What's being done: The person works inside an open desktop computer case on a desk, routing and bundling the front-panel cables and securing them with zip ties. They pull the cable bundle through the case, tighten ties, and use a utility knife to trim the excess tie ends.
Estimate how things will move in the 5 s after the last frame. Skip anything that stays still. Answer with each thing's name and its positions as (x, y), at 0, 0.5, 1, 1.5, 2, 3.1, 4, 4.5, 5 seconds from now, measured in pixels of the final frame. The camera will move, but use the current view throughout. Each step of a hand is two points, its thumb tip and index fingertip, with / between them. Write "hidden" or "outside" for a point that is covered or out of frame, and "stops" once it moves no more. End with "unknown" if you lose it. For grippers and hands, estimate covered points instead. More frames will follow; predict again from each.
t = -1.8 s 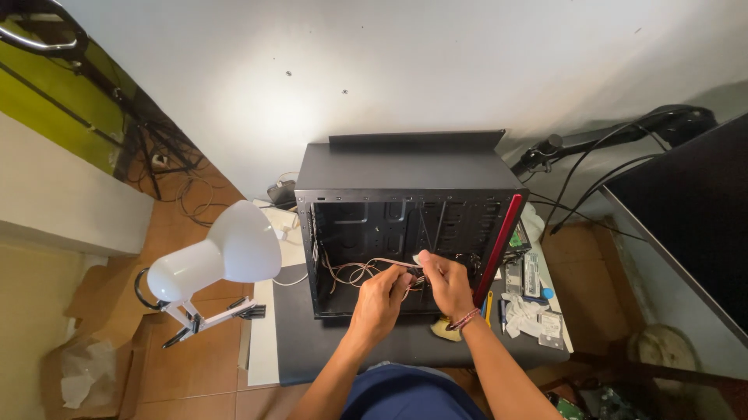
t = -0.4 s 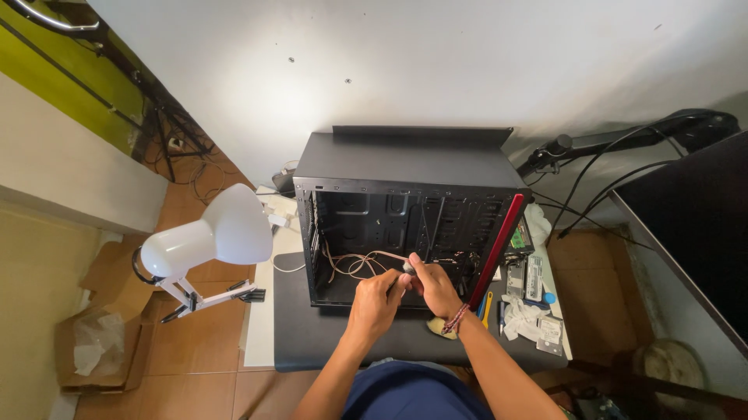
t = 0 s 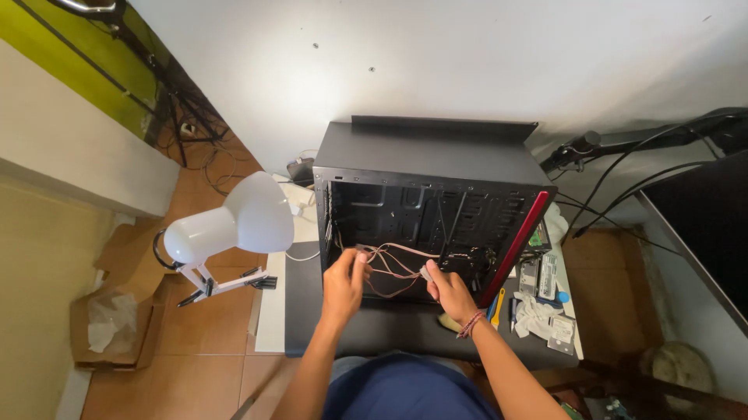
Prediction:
small red-handled brush with white tip: (429, 278) (416, 287) (379, 273) (359, 267) (378, 274) (406, 287) (454, 258) (462, 258) (465, 259)
ribbon cable with black connector: (394, 271) (358, 296) (353, 309) (353, 309) (355, 298) (372, 305) stops
bundle of pinkish-white front-panel cables: (383, 255) (383, 255) (383, 255) (383, 255) (383, 255) (381, 261) (436, 267) (444, 268) (448, 269)
left hand: (362, 254)/(367, 256) (316, 293)/(320, 292) (331, 329)/(330, 340) (322, 334)/(319, 333) (331, 301)/(334, 301) (372, 258)/(380, 255) (440, 264)/(444, 266) (451, 266)/(453, 269) (456, 267)/(459, 270)
right hand: (432, 264)/(441, 298) (417, 281)/(419, 304) (381, 279)/(380, 281) (364, 277)/(362, 264) (370, 282)/(375, 277) (393, 295)/(396, 282) (456, 255)/(460, 260) (464, 258)/(471, 265) (467, 257)/(477, 268)

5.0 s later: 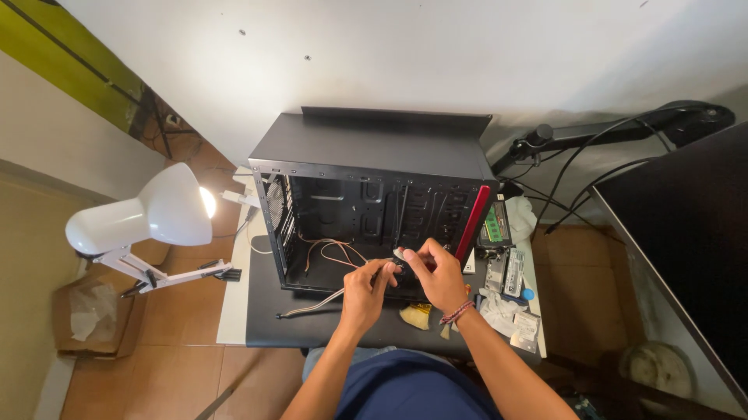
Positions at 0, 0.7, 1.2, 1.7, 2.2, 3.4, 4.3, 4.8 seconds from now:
small red-handled brush with white tip: (406, 257) (405, 257) (401, 256) (389, 254) (372, 256) (361, 256) (336, 269) (338, 268)
bundle of pinkish-white front-panel cables: (389, 266) (390, 264) (375, 264) (364, 261) (350, 263) (334, 262) stops
left hand: (391, 264)/(397, 267) (389, 261)/(395, 264) (369, 252)/(382, 253) (360, 253)/(361, 260) (346, 253)/(346, 259) (314, 261)/(321, 248) (322, 270)/(326, 276) (318, 273)/(322, 279)
right hand: (406, 254)/(417, 266) (406, 255)/(417, 266) (407, 257)/(401, 263) (375, 248)/(379, 249) (361, 246)/(369, 250) (344, 257)/(349, 259) (330, 262)/(334, 272) (334, 262)/(333, 262)

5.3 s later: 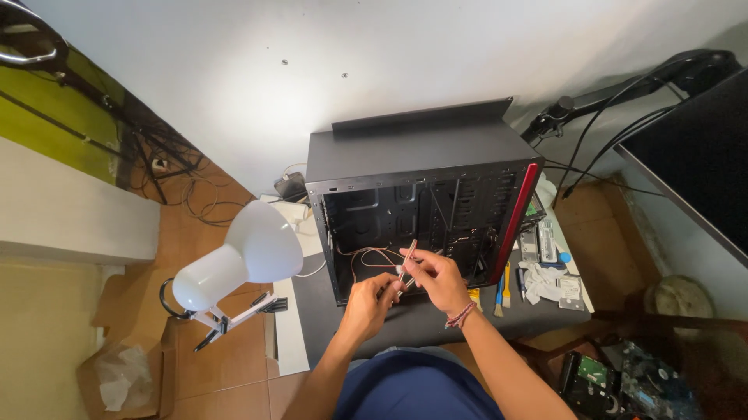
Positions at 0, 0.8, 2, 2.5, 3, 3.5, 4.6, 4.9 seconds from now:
small red-handled brush with white tip: (409, 272) (425, 269) (408, 280) (407, 271) (403, 277) (407, 272) stops
left hand: (400, 282)/(402, 287) (428, 286)/(431, 289) (400, 283)/(404, 293) (396, 285)/(402, 294) (395, 284)/(400, 292) (404, 286)/(409, 292) (408, 295)/(409, 305) (401, 278)/(404, 289)
right hand: (405, 268)/(397, 254) (429, 260)/(414, 259) (410, 269)/(397, 266) (405, 268)/(399, 266) (404, 272)/(395, 271) (412, 262)/(404, 255) (413, 260)/(405, 269) (407, 264)/(399, 270)

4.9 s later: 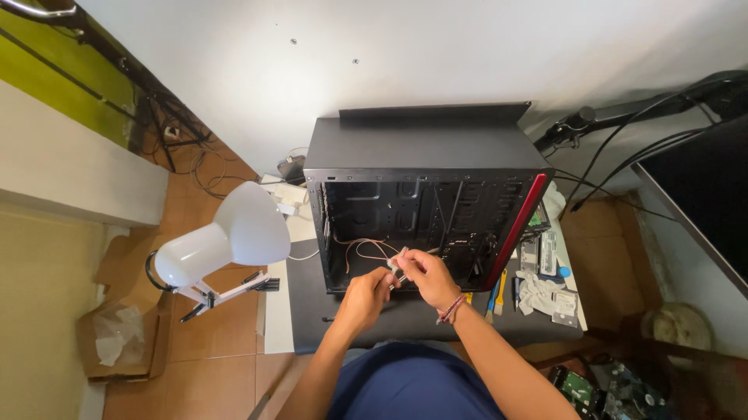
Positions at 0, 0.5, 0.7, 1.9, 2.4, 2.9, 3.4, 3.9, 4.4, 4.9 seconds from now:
small red-handled brush with white tip: (401, 266) (396, 271) (393, 276) (398, 288) (415, 274) (417, 269) (405, 276) (407, 276) (409, 273) (405, 266)
left hand: (391, 274)/(393, 285) (381, 286)/(383, 287) (378, 287)/(384, 285) (395, 282)/(403, 291) (406, 285)/(414, 294) (387, 281)/(398, 286) (388, 283)/(393, 292) (388, 269)/(393, 279) stops
right hand: (399, 260)/(391, 265) (394, 267)/(390, 253) (391, 271)/(387, 251) (403, 273)/(401, 266) (414, 273)/(411, 280) (418, 270)/(409, 266) (399, 270)/(397, 277) (402, 271)/(398, 279) (410, 265)/(403, 270) (403, 263)/(394, 265)

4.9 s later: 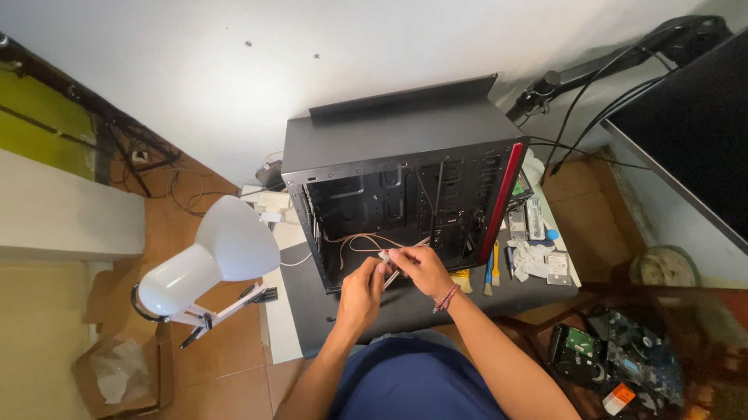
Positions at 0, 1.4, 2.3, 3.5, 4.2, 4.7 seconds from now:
small red-handled brush with white tip: (395, 258) (399, 253) (375, 274) (373, 273) (373, 271) (382, 270)
bundle of pinkish-white front-panel cables: (385, 257) (370, 253) (367, 275) (362, 271) (366, 272) (373, 272)
left hand: (382, 264)/(386, 271) (362, 257)/(360, 253) (356, 272)/(364, 279) (352, 275)/(358, 281) (356, 271)/(360, 276) (367, 273)/(370, 278)
right hand: (393, 255)/(385, 258) (397, 237)/(388, 244) (377, 270)/(382, 276) (373, 267)/(379, 275) (379, 271)/(384, 277) (388, 271)/(393, 279)

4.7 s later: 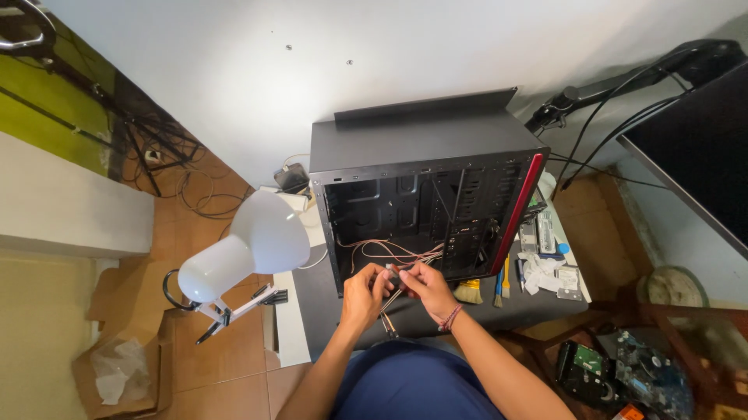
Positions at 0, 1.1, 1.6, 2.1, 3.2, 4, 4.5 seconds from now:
small red-handled brush with white tip: (397, 272) (423, 277) (431, 254) (416, 263) (431, 262) (423, 266) (451, 265)
bundle of pinkish-white front-panel cables: (389, 272) (398, 271) (414, 259) (408, 257) (404, 263) (401, 266) (406, 272)
left hand: (385, 272)/(388, 278) (383, 277)/(386, 284) (409, 265)/(406, 268) (402, 260)/(403, 266) (399, 270)/(392, 271) (392, 267)/(386, 270) (385, 286)/(394, 279)
right hand: (403, 273)/(407, 281) (413, 255)/(409, 262) (419, 257)/(418, 264) (423, 259)/(413, 264) (414, 257)/(419, 263) (416, 267)/(421, 275) (452, 273)/(446, 267)

